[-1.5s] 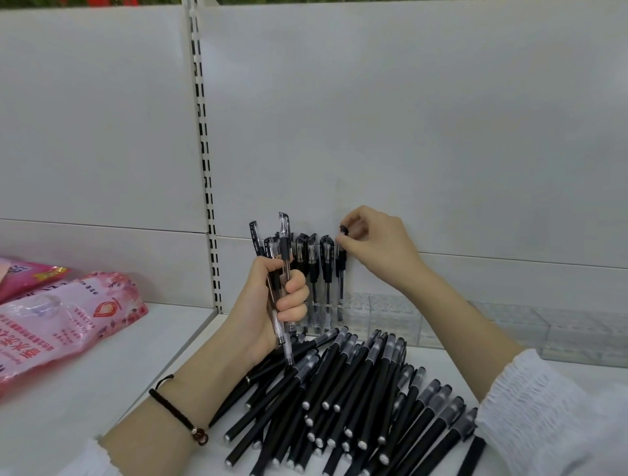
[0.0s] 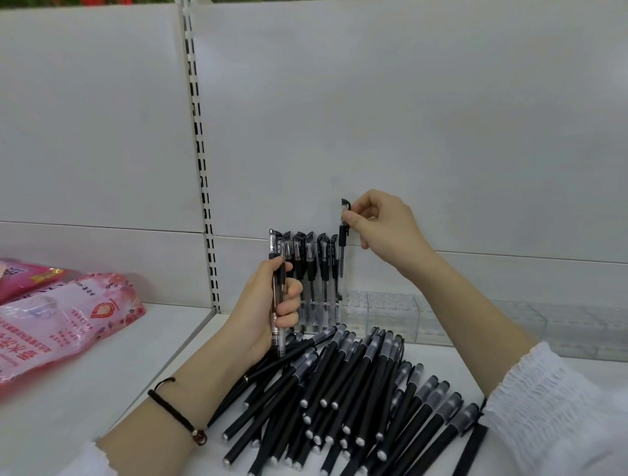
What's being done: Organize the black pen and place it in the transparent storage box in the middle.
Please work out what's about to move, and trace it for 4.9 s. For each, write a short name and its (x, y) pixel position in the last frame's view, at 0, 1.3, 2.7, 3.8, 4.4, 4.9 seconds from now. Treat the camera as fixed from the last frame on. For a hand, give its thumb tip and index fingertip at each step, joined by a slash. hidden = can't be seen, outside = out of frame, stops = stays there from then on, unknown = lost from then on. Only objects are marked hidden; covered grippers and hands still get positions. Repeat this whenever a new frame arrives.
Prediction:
clear gel pen with black grip: (342, 247) (336, 279) (336, 279) hidden hidden hidden
clear gel pen with black grip: (275, 287) (301, 284) (350, 273) (345, 278) (345, 278) hidden
clear gel pen with black grip: (281, 294) (295, 283) (293, 283) (367, 239) (348, 272) (351, 278)
left hand: (283, 259)/(291, 270) (309, 270)/(308, 275) (297, 268)/(310, 276) (332, 297)/(317, 304) (340, 307)/(325, 286) (343, 313)/(334, 290)
right hand: (344, 210)/(350, 215) (316, 230)/(328, 244) (340, 232)/(356, 242) (371, 203)/(379, 206) (342, 241)/(353, 245) (358, 260)/(370, 265)

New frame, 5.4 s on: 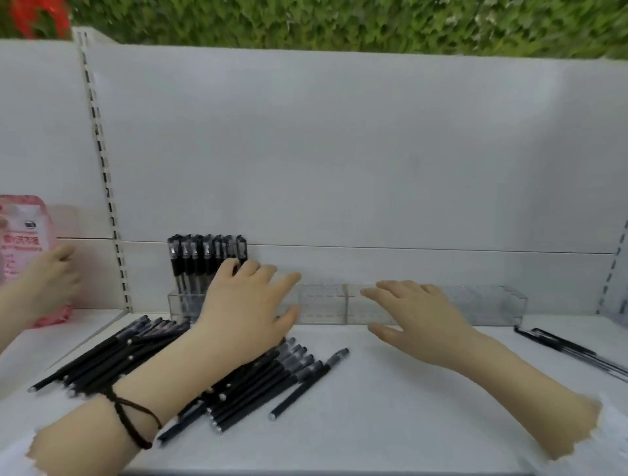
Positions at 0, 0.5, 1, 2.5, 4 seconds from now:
clear gel pen with black grip: (579, 351) (579, 351) (580, 370) (582, 370) (525, 325)
clear gel pen with black grip: (569, 351) (569, 351) (564, 361) (551, 320) (518, 312)
clear gel pen with black grip: (584, 357) (584, 357) (581, 368) (565, 329) (516, 310)
left hand: (305, 302)/(305, 266) (508, 329)/(480, 296) (525, 308)/(502, 294) (590, 319)/(585, 325) (544, 306)/(558, 321)
right hand: (371, 319)/(364, 283) (551, 330)/(526, 290) (542, 337)/(554, 327) (548, 289)/(541, 286) (544, 296)/(547, 305)

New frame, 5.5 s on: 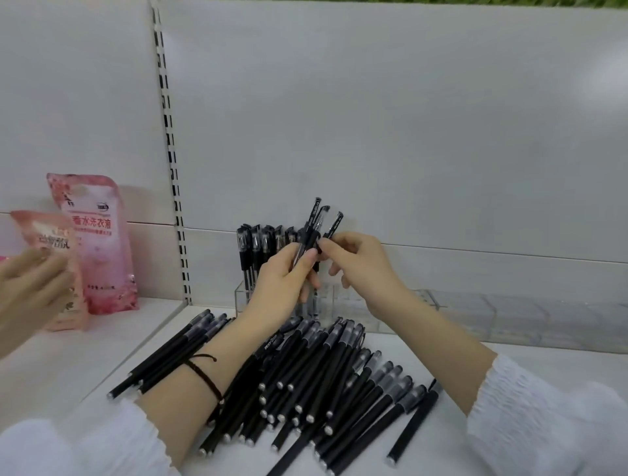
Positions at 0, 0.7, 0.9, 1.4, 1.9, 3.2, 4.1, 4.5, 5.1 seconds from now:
clear gel pen with black grip: (321, 249) (323, 263) (320, 265) (317, 268) (313, 271) (313, 271) (313, 271) hidden hidden
clear gel pen with black grip: (310, 245) (300, 248) (303, 245) (319, 249) (342, 246) (324, 271) (324, 271) hidden hidden
clear gel pen with black grip: (304, 240) (283, 244) (288, 242) (305, 246) (288, 241) (342, 240) (326, 273) stops
matte black pen: (414, 423) (414, 423) (414, 423) (414, 423) (414, 423) (414, 423) (414, 423) (414, 423) (406, 410)
left hand: (312, 247)/(318, 263) (288, 246)/(289, 251) (293, 247)/(295, 254) (309, 254)/(311, 260) (288, 247)/(301, 252) (310, 270)/(303, 278) (320, 321)/(317, 303) (343, 309)/(331, 296) (413, 304)/(409, 307)
right hand: (322, 238)/(320, 252) (322, 251)/(326, 257) (319, 251)/(329, 266) (316, 240)/(317, 253) (345, 233)/(344, 245) (349, 214)/(346, 225) (332, 275)/(339, 269) (400, 338)/(391, 322) (448, 379)/(439, 374)

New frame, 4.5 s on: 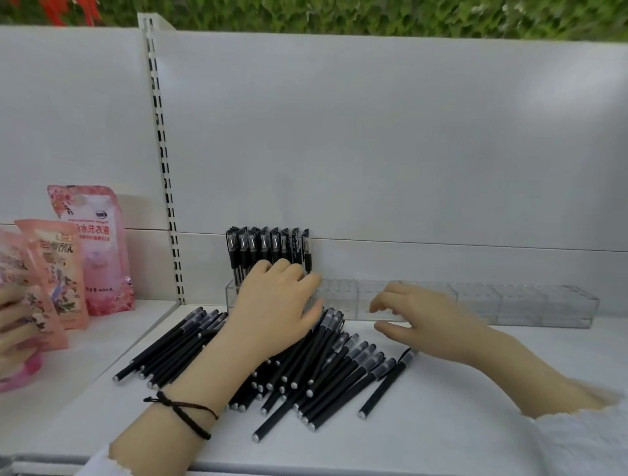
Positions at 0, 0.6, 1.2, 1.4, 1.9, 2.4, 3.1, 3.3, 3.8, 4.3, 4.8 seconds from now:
matte black pen: (388, 383) (383, 379) (363, 321) (343, 309) (336, 306) (348, 310) (363, 336) (362, 311) (320, 290) (324, 294) (343, 300)
bunch of matte black pens: (353, 395) (353, 395) (353, 395) (353, 395) (363, 386) (378, 372) (377, 334) (365, 320) (331, 300) (334, 303) (353, 316)
pair of matte black pens: hidden hidden hidden hidden hidden hidden (352, 386) (352, 386) (352, 386) (367, 364) (389, 321)
left hand: (321, 294)/(313, 286) (381, 288)/(380, 292) (372, 288)/(372, 289) (351, 272)/(352, 277) (344, 269)/(357, 271) (350, 273)/(362, 275) (379, 296)/(385, 308) (365, 277)/(371, 295) (324, 252)/(336, 272) (331, 258)/(340, 276) (360, 281)/(368, 294)
right hand: (372, 319)/(366, 307) (415, 353)/(408, 349) (384, 308)/(384, 304) (380, 359)/(375, 347) (389, 355)/(385, 348) (403, 360)/(398, 344) (395, 304)/(390, 302) (392, 290)/(389, 289) (368, 360)/(356, 344) (386, 352)/(377, 342) (390, 287)/(379, 288)

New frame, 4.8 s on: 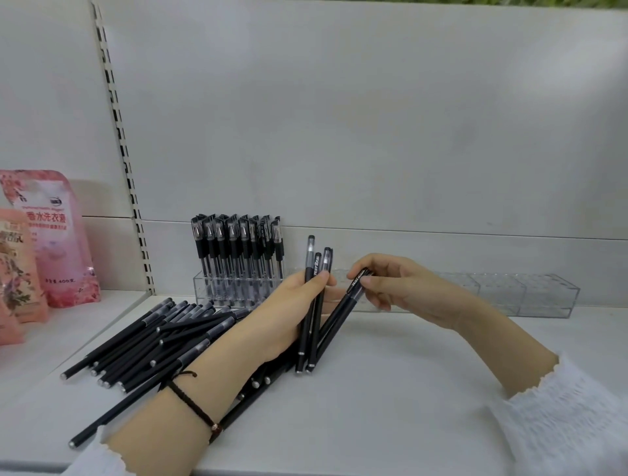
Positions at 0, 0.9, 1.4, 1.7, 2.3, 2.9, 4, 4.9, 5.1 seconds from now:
bunch of matte black pens: (316, 309) (248, 275) (249, 281) (249, 288) (256, 296) (273, 305) (264, 306) (250, 299) (255, 304)
matte black pen: hidden hidden hidden (301, 349) (314, 328) (287, 306) hidden hidden hidden
matte black pen: hidden hidden (282, 357) (309, 354) (332, 362) (332, 362) (275, 319) hidden hidden
matte black pen: hidden hidden hidden hidden hidden hidden (278, 376) (285, 372) (294, 347)
left hand: (329, 272)/(337, 286) (270, 244)/(264, 259) (273, 249)/(265, 266) (272, 253)/(267, 270) (279, 256)/(280, 274) (294, 268)/(303, 282) (292, 271)/(303, 278) (275, 260)/(281, 268) (279, 267)/(285, 276)
right hand: (360, 278)/(349, 279) (305, 297)/(308, 300) (271, 302)/(309, 307) (289, 313)/(309, 304) (306, 291)/(312, 277) (296, 261)/(304, 253) (302, 279)/(295, 273) (286, 327)/(308, 333) (293, 295)/(300, 300)

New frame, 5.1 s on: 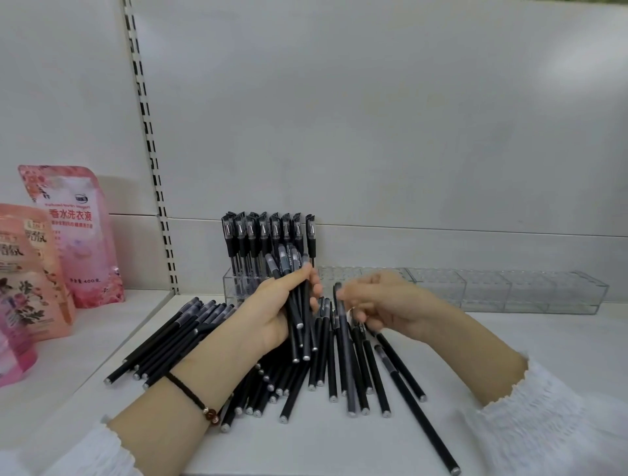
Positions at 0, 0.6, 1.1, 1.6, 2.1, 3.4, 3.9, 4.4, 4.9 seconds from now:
bunch of matte black pens: (297, 304) (319, 317) (313, 306) (329, 300) (328, 302) (336, 298) (322, 295) (320, 296) (328, 298)
matte black pen: (345, 348) (327, 315) hidden hidden hidden hidden hidden hidden hidden
matte black pen: (417, 410) (417, 410) (414, 388) (404, 358) (405, 326) hidden hidden hidden hidden
matte black pen: (398, 363) (398, 363) (398, 363) (407, 353) (408, 320) hidden hidden hidden hidden
pair of matte black pens: hidden (376, 364) (376, 364) (376, 364) (376, 364) (376, 364) (392, 363) (409, 343) (373, 289)
left hand: (316, 267)/(323, 276) (353, 292)/(348, 299) (348, 273)/(340, 292) (360, 267)/(359, 286) (353, 276)/(358, 285) (368, 290)/(365, 275) (350, 279)/(340, 268) (349, 274)/(345, 277) (357, 274)/(359, 282)
right hand: (333, 295)/(342, 300) (342, 274)/(349, 280) (369, 346)/(391, 328) (374, 340)/(395, 330) (376, 315)/(386, 311) (353, 277)/(363, 288) (361, 331)/(385, 332) (378, 336)/(377, 317) (361, 274)/(355, 267)

